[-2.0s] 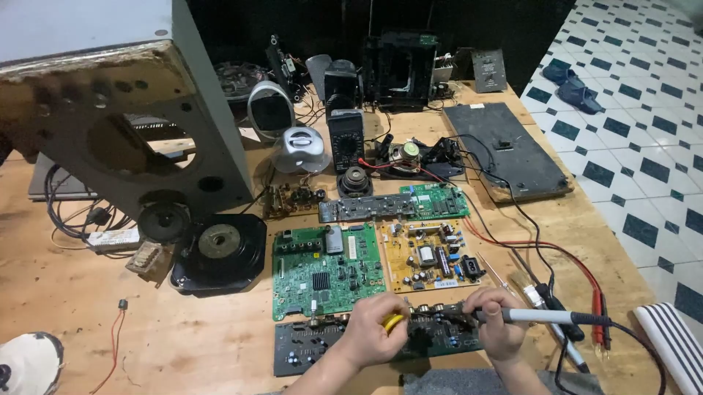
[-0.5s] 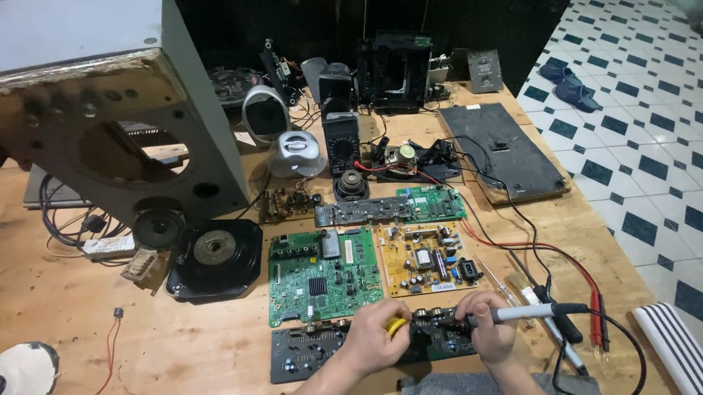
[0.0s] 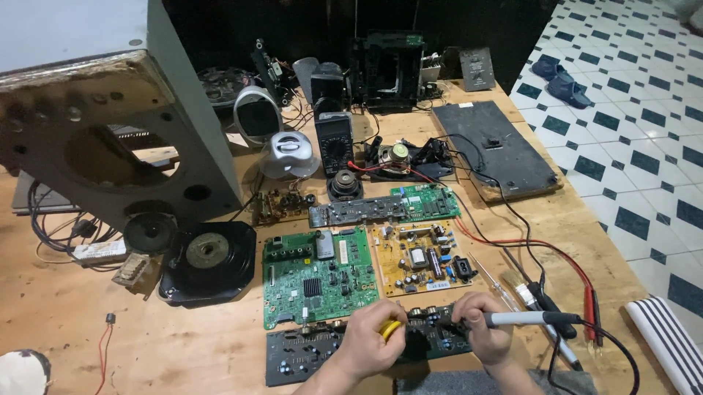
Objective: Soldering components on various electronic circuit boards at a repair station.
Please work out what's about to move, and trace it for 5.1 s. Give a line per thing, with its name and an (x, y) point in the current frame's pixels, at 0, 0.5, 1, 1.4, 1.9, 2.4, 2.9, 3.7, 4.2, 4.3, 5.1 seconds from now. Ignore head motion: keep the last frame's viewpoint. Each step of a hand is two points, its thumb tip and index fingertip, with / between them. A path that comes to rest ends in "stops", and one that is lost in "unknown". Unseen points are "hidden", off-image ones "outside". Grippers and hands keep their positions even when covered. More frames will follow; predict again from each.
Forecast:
yellow solder wire spool: (390, 328) (401, 337) (405, 342) (415, 349) (404, 339) (406, 337) (406, 333) (415, 348) stops
left hand: (399, 327)/(404, 326) (406, 335)/(412, 333) (411, 337)/(418, 335) (419, 346)/(425, 340) (412, 337)/(416, 334) (412, 334)/(419, 332) (413, 331)/(417, 329) (421, 346)/(427, 340) (424, 347)/(433, 352) (424, 347)/(433, 351) (419, 344)/(425, 341)

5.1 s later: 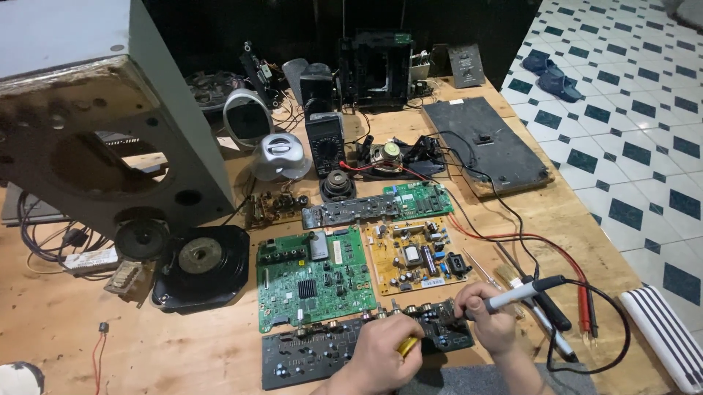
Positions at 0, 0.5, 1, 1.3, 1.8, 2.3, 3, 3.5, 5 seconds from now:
yellow solder wire spool: (408, 346) (408, 348) (416, 351) (420, 355) (407, 341) (402, 295) (406, 304) (401, 298) (403, 297)
left hand: (415, 342)/(421, 338) (415, 345)/(420, 336) (427, 347)/(428, 339) (429, 349)/(431, 343) (416, 339)/(419, 335) (413, 304)/(415, 303) (416, 307)/(419, 308) (409, 305)/(413, 303) (416, 302)/(415, 301)

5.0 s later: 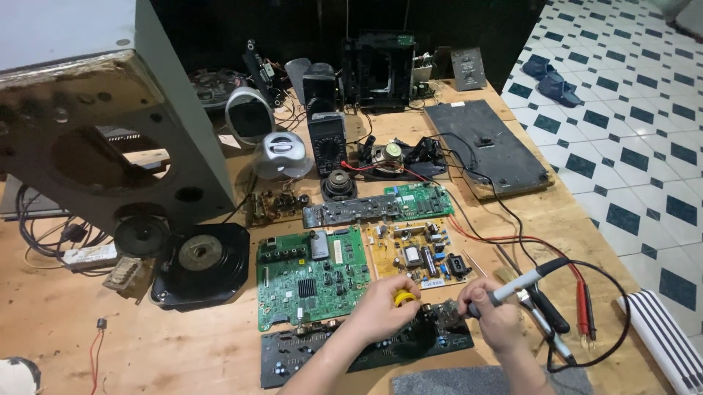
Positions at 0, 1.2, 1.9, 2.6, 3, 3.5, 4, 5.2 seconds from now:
grey soldering iron: (504, 291) (507, 289) (504, 289) (512, 288) (520, 291) (516, 292) (521, 290) (526, 292)
right hand: (473, 289)/(466, 303) (476, 288)/(469, 305) (472, 289)/(464, 305) (481, 286)/(473, 300) (489, 286)/(479, 296) (486, 286)/(476, 296) (492, 284)/(480, 296) (495, 285)/(482, 296)

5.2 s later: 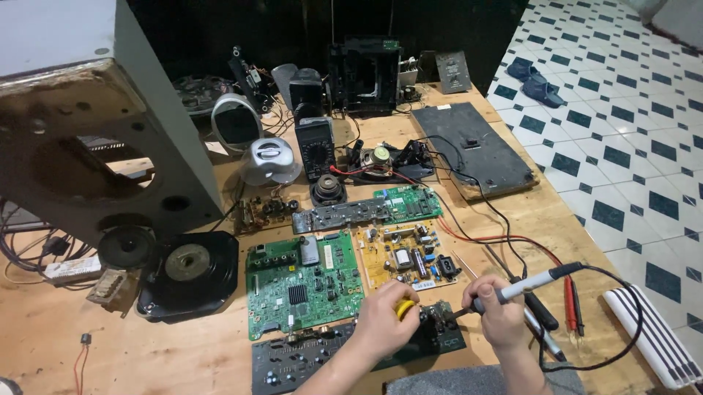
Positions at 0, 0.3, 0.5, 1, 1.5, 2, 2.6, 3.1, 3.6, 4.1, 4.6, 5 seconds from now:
grey soldering iron: (513, 291) (503, 296) (498, 298) (516, 297) (517, 292) (502, 290) (493, 292) (499, 289) (492, 288) stops
yellow solder wire spool: (404, 308) (408, 310) (407, 309) (401, 303) (403, 314) (398, 311) (401, 313) (381, 299) (387, 346) (387, 352) (394, 358) (388, 354)
left hand: (413, 305)/(416, 306) (415, 307)/(418, 306) (416, 306)/(417, 307) (413, 300)/(414, 300) (416, 316)/(418, 317) (409, 315)/(411, 314) (410, 315)/(412, 315) (393, 302)/(394, 302) (400, 343)/(400, 341) (400, 350)/(399, 347) (407, 357)/(407, 352) (400, 351)/(401, 348)
right hand: (483, 285)/(471, 296) (469, 289)/(463, 301) (465, 292)/(458, 304) (482, 286)/(473, 294) (489, 289)/(474, 300) (463, 296)/(456, 307) (453, 299)/(450, 313) (459, 296)/(457, 307) (446, 302)/(452, 308) stops

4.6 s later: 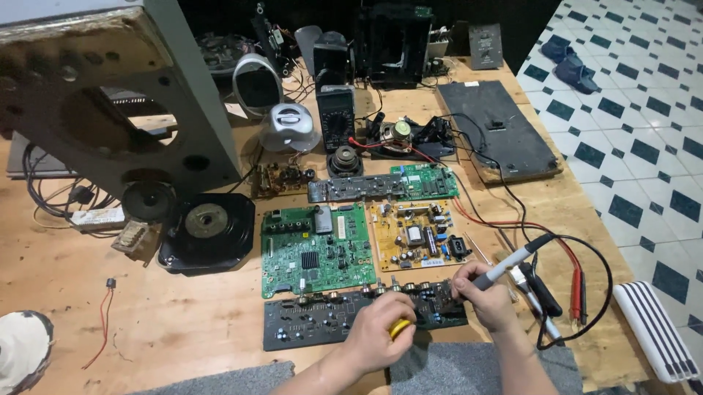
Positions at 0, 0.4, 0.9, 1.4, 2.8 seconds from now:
grey soldering iron: (499, 270) (500, 269) (498, 269) (501, 273) (502, 288)
yellow solder wire spool: (399, 327) (394, 322) (396, 323) (395, 322) (409, 348)
left hand: (411, 327)/(411, 323) (405, 321)/(406, 318) (407, 324)/(408, 320) (406, 322)/(407, 318) (427, 348)/(428, 334)
right hand: (453, 280)/(458, 287) (455, 279)/(460, 286) (453, 279)/(458, 286) (455, 282)/(459, 289) (464, 294)/(453, 296)

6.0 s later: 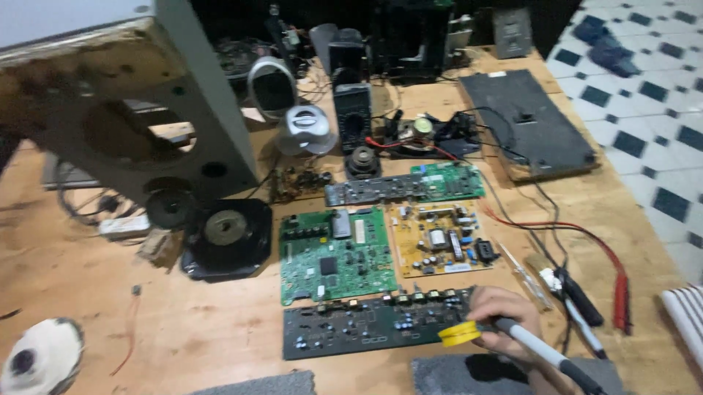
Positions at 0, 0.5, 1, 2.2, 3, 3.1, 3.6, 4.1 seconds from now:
grey soldering iron: (529, 341) (521, 336) (526, 339) (483, 237) (498, 226) (506, 213) (482, 218) (472, 221)
yellow solder wire spool: (459, 334) (454, 330) (459, 336) (382, 250) (382, 251) (372, 243) (365, 238) (366, 240)
right hand: (479, 333)/(466, 320) (471, 329)/(462, 316) (479, 337)/(468, 321) (436, 232)/(437, 216) (450, 218)/(454, 229) (463, 205)/(460, 213) (441, 213)/(437, 218) (425, 221)/(429, 223)

